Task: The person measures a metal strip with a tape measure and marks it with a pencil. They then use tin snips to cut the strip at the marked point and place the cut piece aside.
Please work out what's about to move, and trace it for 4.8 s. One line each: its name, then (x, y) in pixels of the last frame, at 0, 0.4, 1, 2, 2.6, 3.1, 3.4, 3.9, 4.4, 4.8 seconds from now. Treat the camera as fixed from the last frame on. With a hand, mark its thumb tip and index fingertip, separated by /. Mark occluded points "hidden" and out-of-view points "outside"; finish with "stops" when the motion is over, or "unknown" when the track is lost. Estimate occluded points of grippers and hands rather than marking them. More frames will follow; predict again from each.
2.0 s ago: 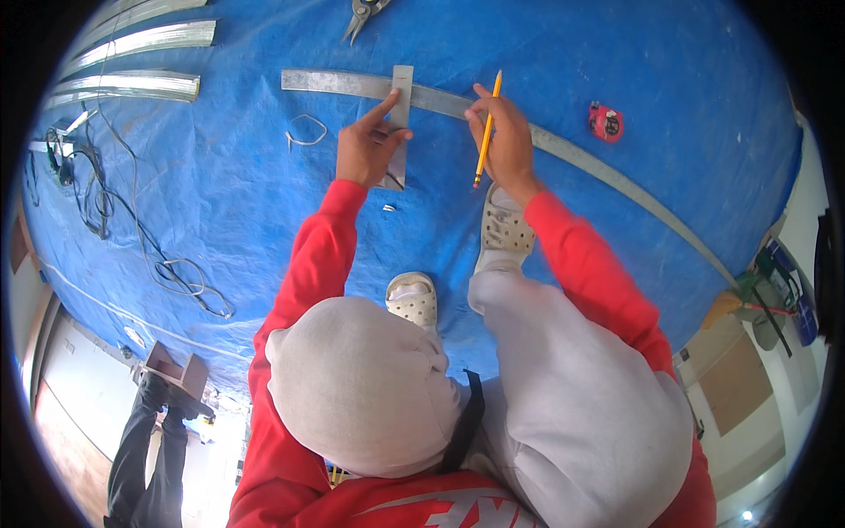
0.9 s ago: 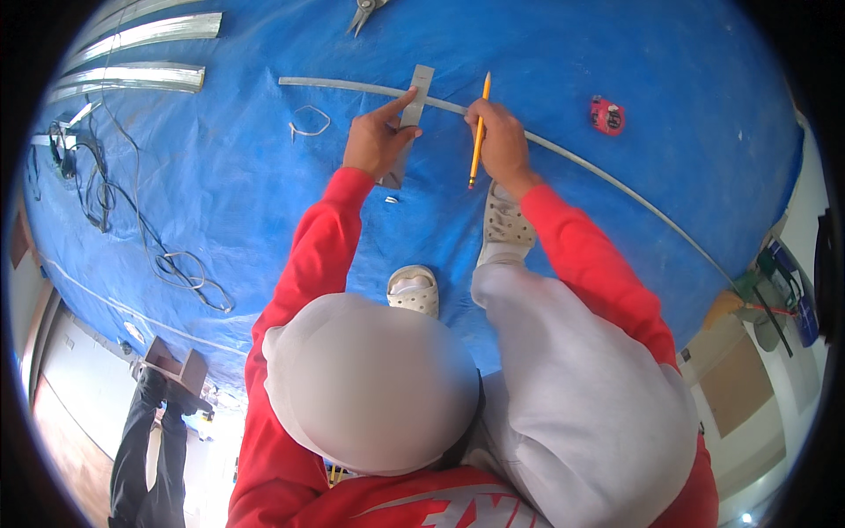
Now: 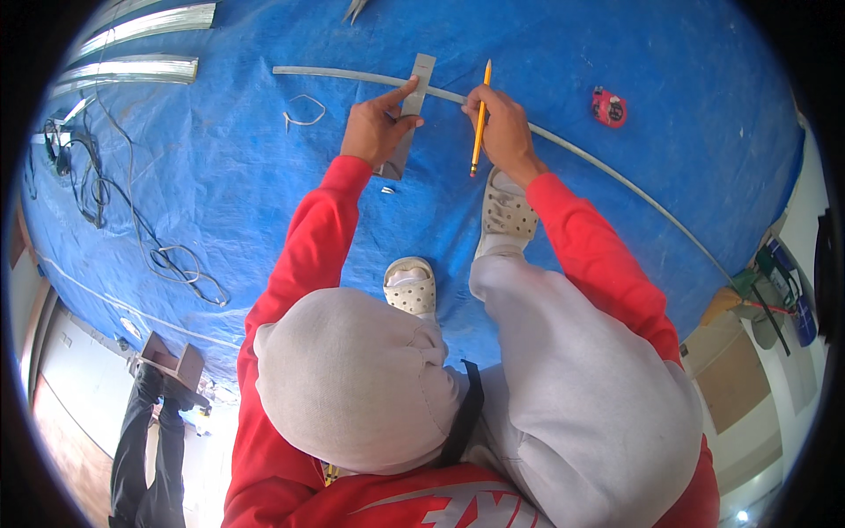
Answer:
yellow pencil: (481, 117) (481, 118) (505, 127) (484, 124) stops
right hand: (467, 106)/(474, 104) (464, 105)/(473, 102) (479, 99)/(472, 75) (459, 109)/(444, 89) (457, 112)/(444, 93) stops

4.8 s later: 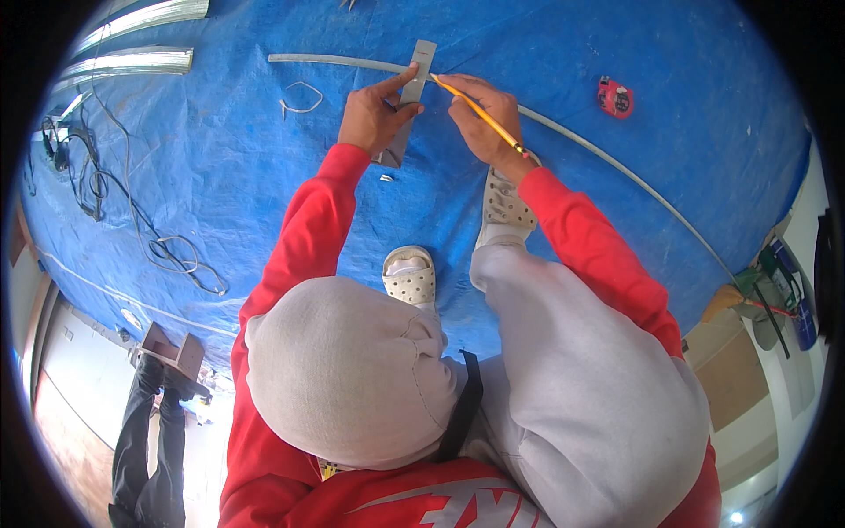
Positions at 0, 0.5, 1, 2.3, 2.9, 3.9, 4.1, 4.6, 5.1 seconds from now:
metal try square: (407, 106) (407, 104) (407, 104) (409, 104) (409, 104) (407, 104) (395, 103) (398, 95) (385, 95)
yellow pencil: (482, 112) (481, 113) (480, 113) (480, 113) (483, 113) (477, 95) (476, 89) (504, 92) (504, 82)
left hand: (420, 109)/(416, 66) (419, 108)/(416, 66) (420, 107)/(417, 65) (420, 107)/(417, 65) (421, 107)/(417, 65) (417, 107)/(411, 64) (408, 105)/(403, 64) (411, 96)/(407, 56) (397, 99)/(383, 56)
right hand: (451, 101)/(441, 78) (452, 100)/(441, 77) (452, 100)/(441, 78) (451, 101)/(440, 78) (451, 99)/(441, 76) (489, 73)/(448, 84) (488, 67)/(451, 86) (492, 87)/(493, 78) (488, 88)/(495, 68)

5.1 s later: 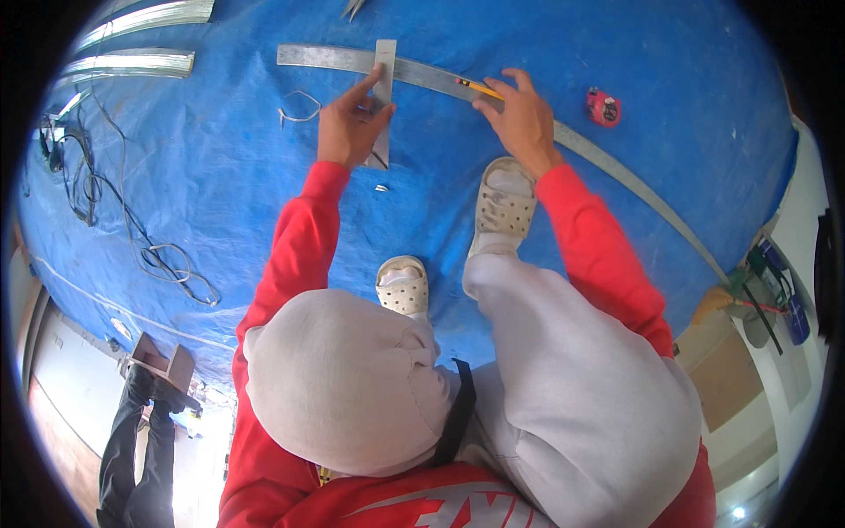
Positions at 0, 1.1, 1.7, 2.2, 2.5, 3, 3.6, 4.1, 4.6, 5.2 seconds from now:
long galvanized metal strip: (560, 133) (563, 165) (551, 168) (549, 167) (550, 164) (558, 170) stops
metal try square: (382, 106) (385, 139) (387, 141) (388, 140) (386, 134) (390, 137) (389, 139) (391, 137) stops
yellow pencil: (496, 94) (491, 129) (481, 136) (478, 134) (479, 143) (482, 145) (478, 141) stops
left hand: (393, 110)/(380, 68) (395, 147)/(385, 103) (396, 149)/(391, 106) (397, 145)/(392, 105) (395, 140)/(393, 99) (396, 142)/(396, 102) (397, 141)/(393, 101) (400, 144)/(398, 104) (405, 148)/(401, 107) (405, 151)/(398, 109)
right hand: (480, 100)/(488, 81) (477, 137)/(475, 124) (477, 136)/(473, 132) (471, 137)/(472, 131) (475, 143)/(469, 121) (475, 139)/(475, 135) (472, 136)/(471, 138) (467, 140)/(469, 139) (478, 99)/(471, 91) (437, 129)/(444, 127)

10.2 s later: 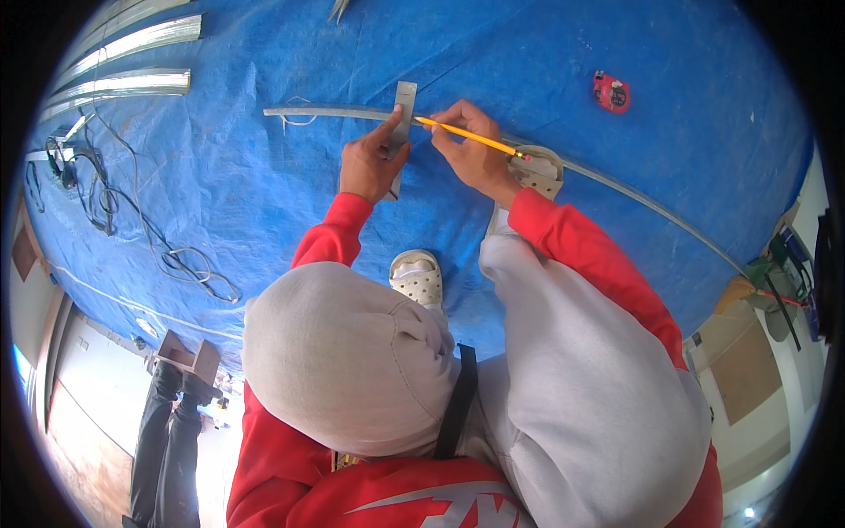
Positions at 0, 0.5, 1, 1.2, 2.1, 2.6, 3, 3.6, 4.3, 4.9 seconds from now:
metal try square: (399, 139) (397, 140) (396, 141) (395, 143) (300, 192) (274, 200) stops
yellow pencil: (473, 136) (473, 136) (472, 138) (472, 140) (523, 47) (457, 63) (439, 85) (243, 144) (259, 228) (259, 228)
yellow-handled tin snips: (341, 5) (341, 5) (341, 5) (341, 5) (341, 5) (341, 5) (341, 5) (341, 5) (382, 29) (403, 183)
left hand: (410, 148)/(401, 106) (409, 149)/(401, 105) (409, 148)/(402, 106) (408, 148)/(401, 106) (317, 200)/(288, 168) (374, 128)/(373, 91) (432, 79)/(442, 73) (246, 161)/(242, 154) (377, 147)/(372, 123) (405, 208)/(421, 208)
right hand: (434, 126)/(440, 122) (434, 126)/(440, 122) (431, 133)/(439, 128) (431, 137)/(439, 130) (519, 58)/(525, 50) (505, 99)/(517, 77) (510, 107)/(515, 87) outside (424, 63)/(458, 75) (397, 235)/(408, 226)

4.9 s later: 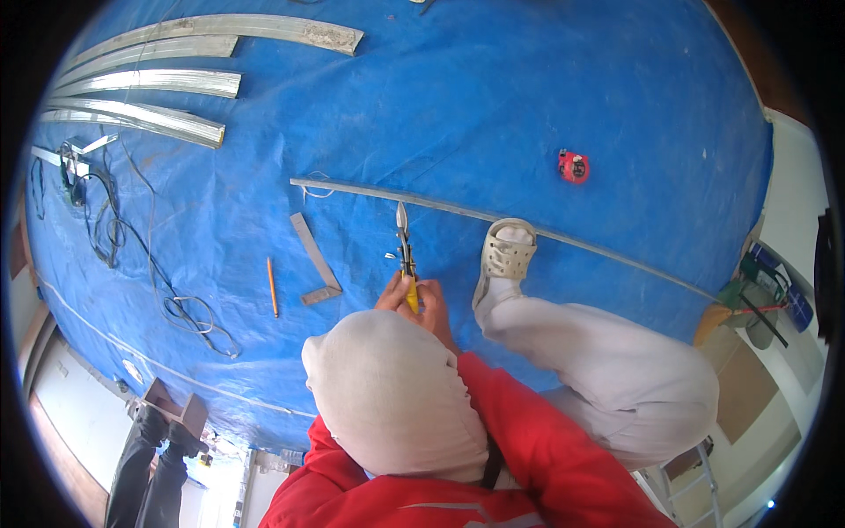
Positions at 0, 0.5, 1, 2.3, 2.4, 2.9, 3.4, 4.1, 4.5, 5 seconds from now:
left hand: (405, 275)/(418, 276) (422, 294)/(424, 276) (428, 297)/(425, 285) (404, 272)/(410, 274) (404, 273)/(408, 275) (412, 278)/(392, 273) (384, 293)/(384, 296) (392, 299)/(390, 262) (395, 306)/(400, 268) (393, 303)/(399, 266)
right hand: (399, 298)/(408, 291) (399, 298)/(412, 290) (400, 298)/(414, 293) (379, 297)/(413, 270) (375, 299)/(406, 268) (390, 306)/(392, 286) (389, 300)/(415, 276) (391, 288)/(392, 287) (387, 286)/(392, 294) (386, 284)/(392, 284)

